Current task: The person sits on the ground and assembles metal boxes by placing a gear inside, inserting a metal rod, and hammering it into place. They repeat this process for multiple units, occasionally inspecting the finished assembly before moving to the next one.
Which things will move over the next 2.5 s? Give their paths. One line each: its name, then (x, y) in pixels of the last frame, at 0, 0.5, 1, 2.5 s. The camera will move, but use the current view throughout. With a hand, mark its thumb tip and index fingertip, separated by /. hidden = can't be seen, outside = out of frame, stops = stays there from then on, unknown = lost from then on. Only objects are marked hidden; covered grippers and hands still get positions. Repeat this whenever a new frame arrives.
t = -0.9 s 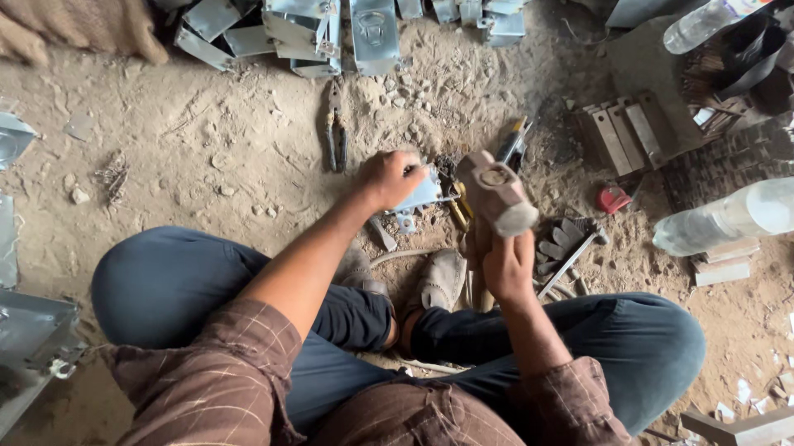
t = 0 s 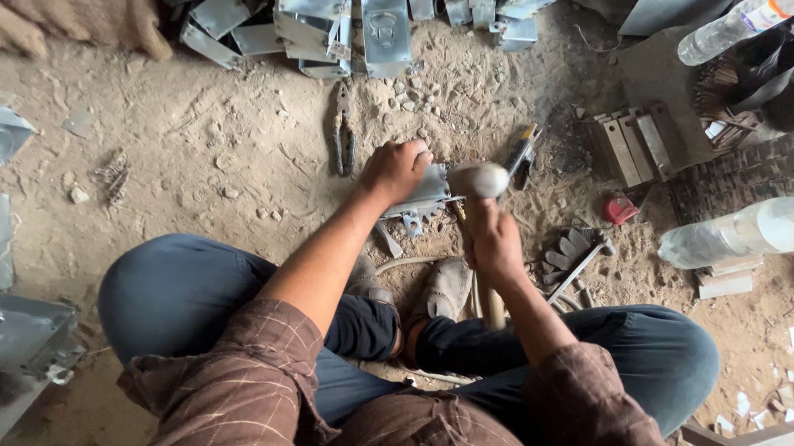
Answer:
hammer with wooden handle: (481, 208) (480, 195) (488, 187) (481, 234)
galvanized metal box: (421, 193) (423, 188) (424, 192) (421, 157)
left hand: (421, 152)/(416, 167) (425, 152)/(419, 163) (427, 151)/(419, 169) (420, 209)/(407, 215)
right hand: (495, 193)/(474, 225) (487, 186)/(472, 228) (492, 171)/(478, 210) (488, 225)/(470, 253)

